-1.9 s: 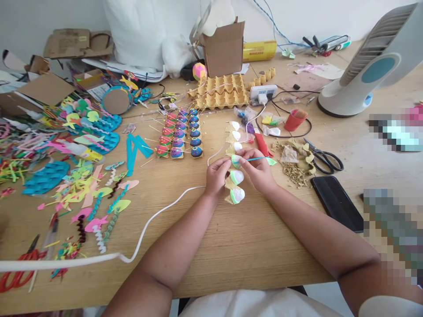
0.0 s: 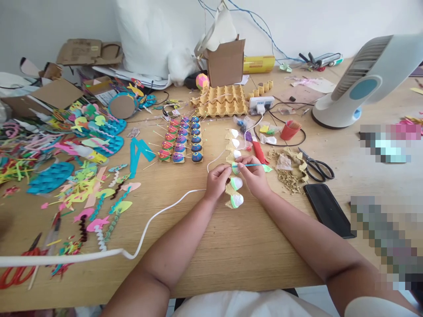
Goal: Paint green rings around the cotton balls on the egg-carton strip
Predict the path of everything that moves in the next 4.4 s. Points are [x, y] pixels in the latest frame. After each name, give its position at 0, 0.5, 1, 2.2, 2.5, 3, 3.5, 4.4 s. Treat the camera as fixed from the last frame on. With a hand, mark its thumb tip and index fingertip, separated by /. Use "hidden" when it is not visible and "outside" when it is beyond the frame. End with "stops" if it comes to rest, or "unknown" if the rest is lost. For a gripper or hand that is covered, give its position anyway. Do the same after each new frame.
left hand: [232, 167]/[234, 168] [237, 166]/[236, 165] [232, 159]/[236, 166] [229, 163]/[226, 171] stops

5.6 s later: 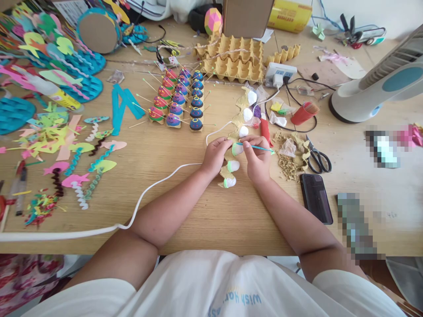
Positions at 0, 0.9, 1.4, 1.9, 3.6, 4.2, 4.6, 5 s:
egg-carton strip with white balls: [239, 138] [234, 129] [237, 130] [240, 131] [241, 131] [240, 131] [245, 130] [244, 132]
thin teal paintbrush: [255, 147] [258, 144] [259, 142] [259, 143] hidden [257, 143] [263, 142] [262, 142]
left hand: [233, 138]/[228, 147] [230, 127]/[236, 140] [228, 131]/[234, 138] [233, 133]/[234, 142] [232, 134]/[233, 143] [230, 130]/[238, 137] [240, 138]/[239, 141] [242, 137]/[238, 142]
right hand: [245, 141]/[249, 147] [248, 138]/[242, 145] stops

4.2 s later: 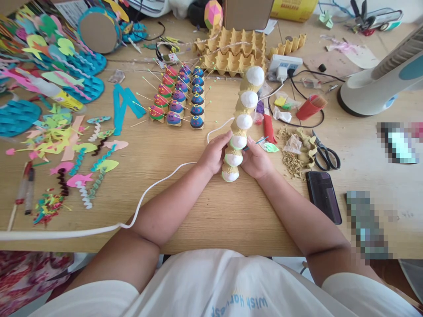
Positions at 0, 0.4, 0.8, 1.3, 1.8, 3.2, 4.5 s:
left hand: [231, 127]/[240, 134] [242, 134]/[241, 138] [244, 134]/[240, 139] [240, 132]/[239, 139] [244, 139]/[243, 137] [235, 130]/[239, 141] [231, 129]/[238, 137]
right hand: [246, 133]/[241, 141] [252, 127]/[241, 136] [252, 126]/[240, 137] [251, 127]/[240, 137] [250, 128]/[241, 135] [247, 132]/[242, 140] [245, 131]/[244, 145]

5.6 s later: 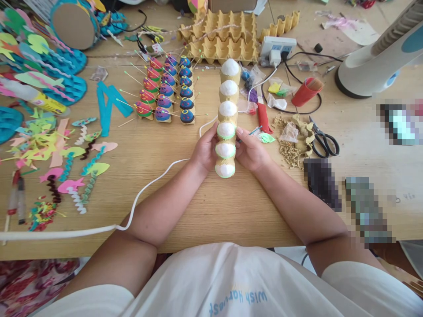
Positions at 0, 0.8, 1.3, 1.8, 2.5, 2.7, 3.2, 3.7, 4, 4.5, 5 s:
right hand: [235, 124]/[235, 135] [232, 126]/[235, 136] [233, 131]/[233, 137] [231, 133]/[231, 136] [231, 134]/[230, 137] [230, 135]/[231, 139] [229, 138]/[231, 140] [230, 137]/[232, 141] [231, 139]/[230, 137] [235, 133]/[232, 133] [236, 133]/[235, 133]

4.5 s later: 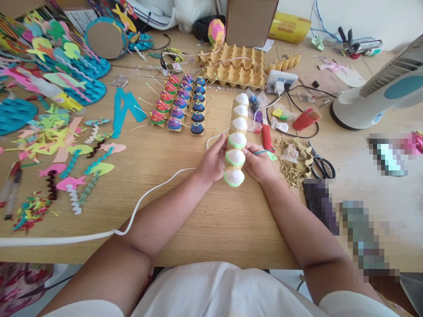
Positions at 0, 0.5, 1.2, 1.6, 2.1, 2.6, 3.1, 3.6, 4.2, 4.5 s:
egg-carton strip with white balls: [238, 137] [240, 134] [241, 134] [241, 138] [239, 138] [236, 140] [236, 140] [237, 142] [229, 139] [231, 139]
thin teal paintbrush: [259, 152] [262, 152] [264, 151] [264, 152] [263, 154] [259, 155] [254, 157] [251, 158] [256, 152] [254, 157]
left hand: [226, 132]/[236, 136] [232, 137]/[236, 141] [237, 140]/[236, 141] [239, 144]/[234, 143] [227, 131]/[237, 138] [228, 135]/[233, 139] [229, 136]/[232, 142] [229, 133]/[228, 144] [221, 131]/[221, 144] [222, 131]/[222, 144]
right hand: [242, 149]/[239, 148] [243, 149]/[242, 149] [246, 147]/[242, 147] [248, 147]/[245, 146] [244, 149]/[241, 149] [238, 151]/[239, 154] [234, 154]/[237, 158] [233, 154]/[238, 160] [246, 146]/[246, 150] [237, 153]/[242, 152]

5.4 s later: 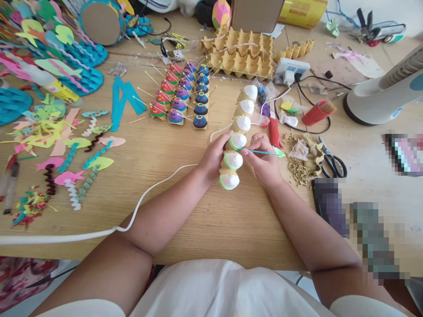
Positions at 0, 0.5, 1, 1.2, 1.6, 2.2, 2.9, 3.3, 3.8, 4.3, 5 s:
left hand: [231, 129]/[227, 142] [231, 128]/[229, 140] [233, 128]/[231, 140] [232, 128]/[231, 139] [231, 128]/[229, 140] [231, 128]/[229, 139] [233, 129]/[231, 139] [234, 128]/[231, 139] [233, 131]/[232, 141] [229, 124]/[225, 142] [225, 121]/[229, 140]

